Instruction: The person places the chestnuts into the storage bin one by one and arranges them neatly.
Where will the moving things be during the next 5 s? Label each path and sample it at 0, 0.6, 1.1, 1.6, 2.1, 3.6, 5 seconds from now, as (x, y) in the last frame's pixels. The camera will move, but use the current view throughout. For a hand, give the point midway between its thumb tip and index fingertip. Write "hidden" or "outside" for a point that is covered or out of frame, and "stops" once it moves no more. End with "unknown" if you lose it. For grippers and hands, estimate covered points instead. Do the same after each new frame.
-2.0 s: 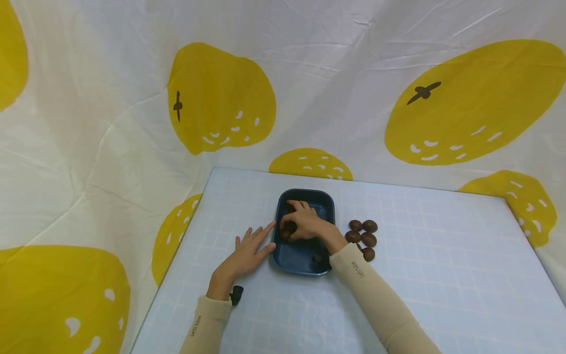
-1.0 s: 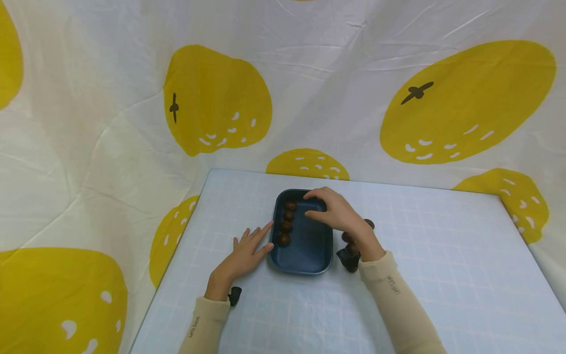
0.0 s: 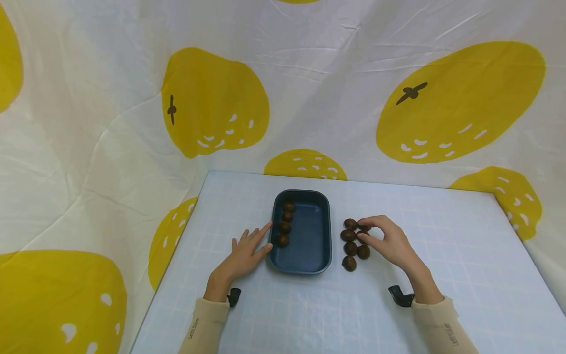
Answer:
brown chestnut: (363, 252) (363, 252) (364, 253) (364, 253) (365, 254) (337, 234) (284, 222)
right hand: (361, 231) (368, 253) (366, 256) (366, 256) (366, 258) (336, 237) (282, 225)

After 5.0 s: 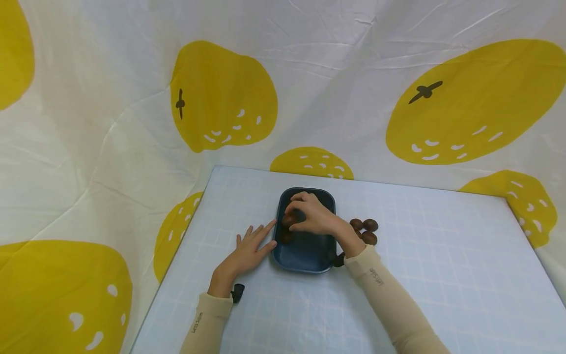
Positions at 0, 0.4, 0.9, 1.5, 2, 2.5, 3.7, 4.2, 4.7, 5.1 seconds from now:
brown chestnut: (289, 220) (287, 232) (285, 242) (285, 249) stops
right hand: (287, 223) (284, 236) (283, 247) (284, 253) (283, 248) (293, 224) (366, 226) (375, 236) (374, 240) (373, 242)

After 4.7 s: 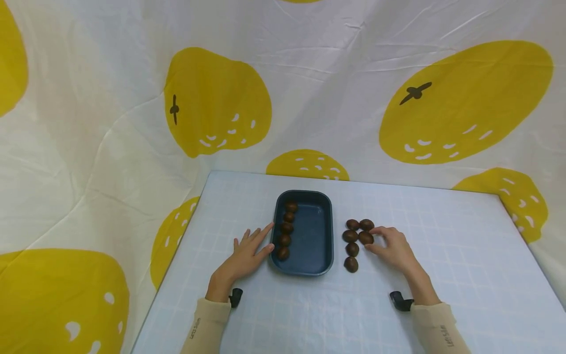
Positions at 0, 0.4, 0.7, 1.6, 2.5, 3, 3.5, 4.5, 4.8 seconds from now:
brown chestnut: (366, 238) (366, 238) (365, 238) (359, 234) (313, 214) (286, 226) (284, 248) (295, 262) (295, 262)
right hand: (370, 240) (369, 242) (370, 243) (363, 236) (313, 217) (288, 227) (284, 251) (282, 255) (289, 235)

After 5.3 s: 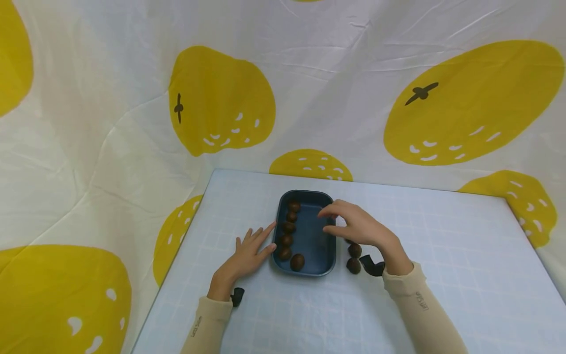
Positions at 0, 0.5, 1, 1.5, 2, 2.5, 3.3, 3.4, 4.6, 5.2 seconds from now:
brown chestnut: (369, 226) (369, 226) (369, 226) (369, 226) (370, 226) (370, 226) (371, 224) (372, 224) (337, 197) (305, 196)
right hand: (321, 226) (355, 221) (371, 220) (375, 224) (372, 230) (372, 230) (371, 228) (371, 227) (336, 200) (304, 199)

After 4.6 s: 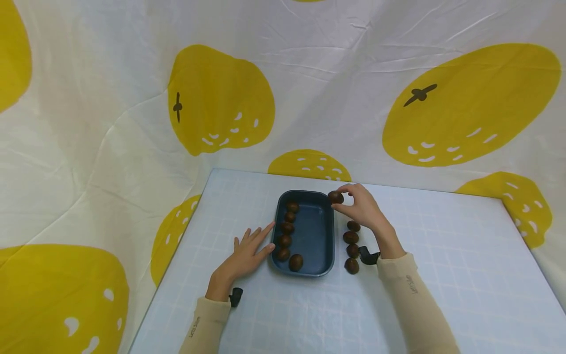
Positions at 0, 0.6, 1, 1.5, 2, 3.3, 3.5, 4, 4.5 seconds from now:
brown chestnut: (335, 198) (304, 196) (302, 203) (301, 207) (307, 208) stops
right hand: (335, 200) (303, 199) (302, 206) (306, 207) (307, 198) (353, 212) (357, 218) (362, 241) (356, 263)

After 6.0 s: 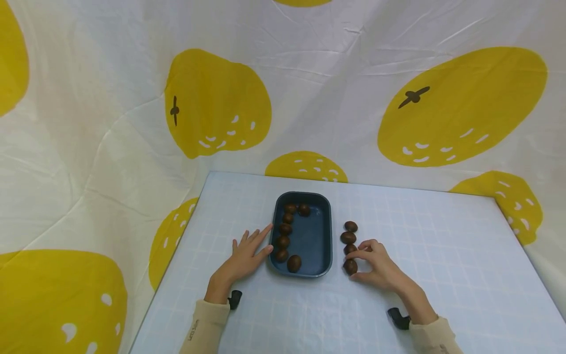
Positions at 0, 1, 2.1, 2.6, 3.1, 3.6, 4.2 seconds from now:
brown chestnut: (351, 266) (337, 231) (300, 203) (299, 209) (298, 217) stops
right hand: (350, 271) (336, 236) (297, 206) (295, 212) (295, 219) (297, 215) (313, 208)

